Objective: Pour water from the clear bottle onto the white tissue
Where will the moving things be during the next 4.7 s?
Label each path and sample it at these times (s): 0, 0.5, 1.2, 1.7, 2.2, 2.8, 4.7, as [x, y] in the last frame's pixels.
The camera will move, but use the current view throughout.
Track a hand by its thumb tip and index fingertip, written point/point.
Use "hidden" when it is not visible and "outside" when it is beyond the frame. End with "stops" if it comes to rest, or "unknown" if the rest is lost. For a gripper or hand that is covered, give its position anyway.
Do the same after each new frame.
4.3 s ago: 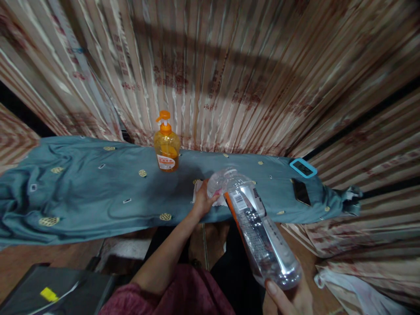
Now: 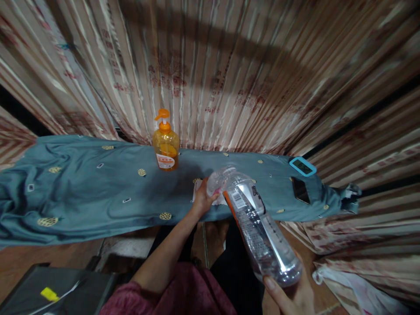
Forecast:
left hand: [219, 193]/[214, 180] [220, 192]/[214, 180] [220, 191]/[213, 180] [218, 194]/[214, 176] [221, 191]/[214, 169] [215, 199]/[206, 177] [217, 192]/[210, 178]

